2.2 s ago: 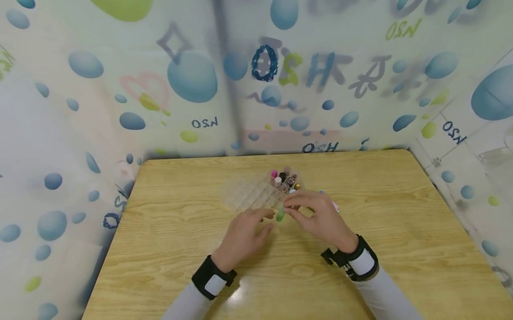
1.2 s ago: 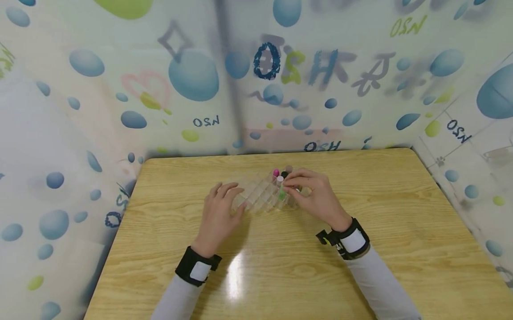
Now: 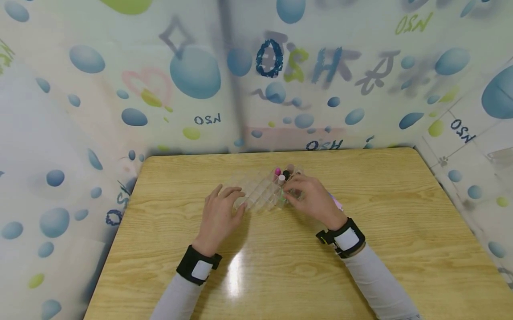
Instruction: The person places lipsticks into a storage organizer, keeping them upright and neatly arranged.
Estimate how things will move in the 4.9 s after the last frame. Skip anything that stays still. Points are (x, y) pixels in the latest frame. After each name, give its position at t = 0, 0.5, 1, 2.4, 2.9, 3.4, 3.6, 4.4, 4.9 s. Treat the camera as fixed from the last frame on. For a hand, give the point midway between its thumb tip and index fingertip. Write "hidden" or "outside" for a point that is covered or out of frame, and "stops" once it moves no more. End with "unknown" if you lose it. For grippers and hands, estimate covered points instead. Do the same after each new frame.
black lipstick with gold band: (314, 201) (314, 201) (314, 201) (314, 201) (316, 205) (315, 213) (315, 213) (297, 217) (288, 222)
left hand: (240, 199) (241, 200) (245, 201) (274, 217) (279, 224) stops
right hand: (279, 195) (279, 196) (281, 196) (315, 207) (318, 214) (316, 220) (315, 220) (297, 221) (288, 226)

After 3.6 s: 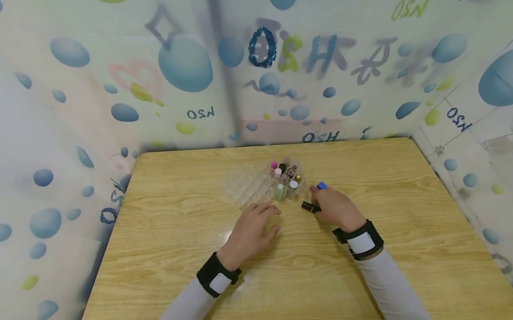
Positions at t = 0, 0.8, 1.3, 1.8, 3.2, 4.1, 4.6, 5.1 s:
black lipstick with gold band: (311, 207) (293, 212) (285, 216) (282, 218) (277, 214) (276, 204) (270, 191) (267, 174)
left hand: (277, 220) (275, 218) (275, 218) (273, 220) (273, 221) (243, 196) (235, 194) (235, 194)
right hand: (312, 213) (294, 215) (285, 220) (282, 220) (275, 215) (274, 205) (269, 191) (264, 172)

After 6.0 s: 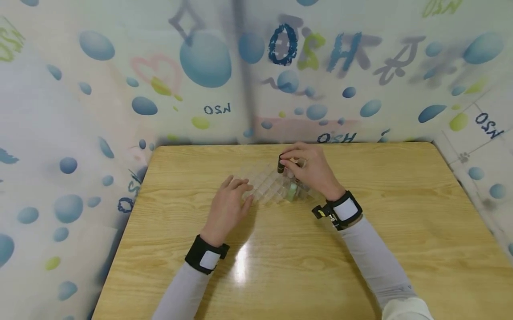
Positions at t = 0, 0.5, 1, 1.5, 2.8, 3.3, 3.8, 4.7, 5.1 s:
left hand: (248, 192) (248, 192) (248, 192) (248, 191) (248, 191) (249, 191) (250, 191) (271, 201) (278, 207)
right hand: (276, 160) (277, 160) (277, 163) (277, 164) (275, 170) (275, 169) (279, 168) (316, 176) (327, 195)

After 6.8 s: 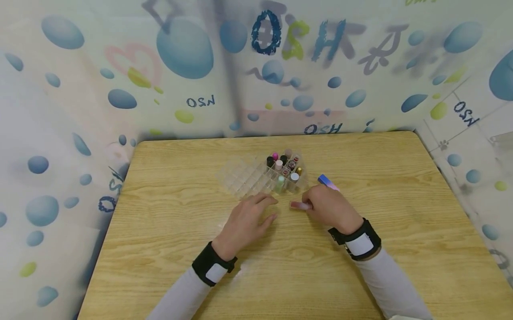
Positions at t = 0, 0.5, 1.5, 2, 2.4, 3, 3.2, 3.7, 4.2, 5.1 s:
slim pale pink lipstick: (302, 206) (283, 214) (279, 211) (279, 209) (280, 209) (280, 213) (279, 212) (276, 206) (275, 194) (272, 173)
left hand: (272, 210) (273, 212) (267, 213) (267, 212) (268, 214) (273, 219) (273, 218) (268, 209) (251, 192) (234, 186)
right hand: (300, 209) (284, 217) (280, 215) (284, 212) (281, 211) (273, 215) (273, 214) (273, 205) (272, 193) (269, 171)

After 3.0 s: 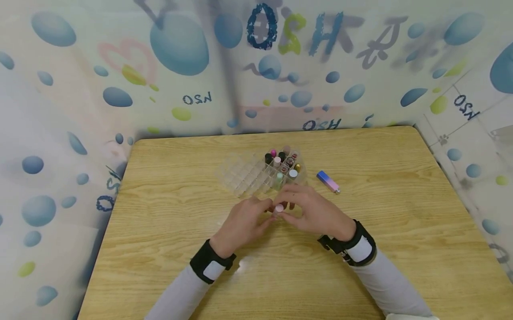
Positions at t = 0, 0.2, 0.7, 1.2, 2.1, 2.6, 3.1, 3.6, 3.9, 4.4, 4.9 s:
slim pale pink lipstick: (278, 211) (277, 210) (274, 203) (273, 191) (270, 171) (270, 162) (269, 163) (269, 166) stops
left hand: (271, 216) (271, 215) (266, 207) (249, 189) (232, 184) stops
right hand: (271, 212) (271, 211) (271, 202) (270, 190) (266, 168) (265, 160) (265, 160) (265, 161) (266, 163) (265, 167) (266, 170)

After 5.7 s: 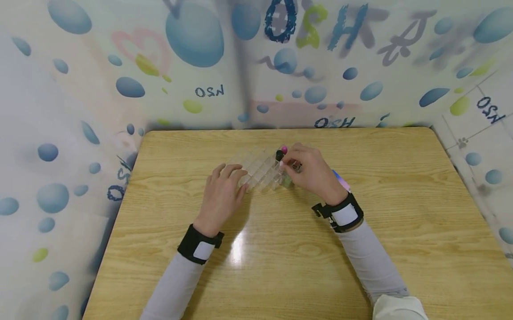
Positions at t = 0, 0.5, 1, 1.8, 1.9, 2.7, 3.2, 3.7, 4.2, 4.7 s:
blue and pink gradient lipstick: (341, 180) (341, 180) (341, 180) (341, 180) (341, 180) (342, 181) (339, 186) (334, 191) (321, 199) (302, 203)
left hand: (243, 180) (249, 182) (262, 186) (273, 194) (275, 196) (278, 201) stops
right hand: (278, 166) (285, 165) (295, 164) (327, 169) (330, 172) (336, 184) (335, 187) (331, 192) (318, 200) (298, 204)

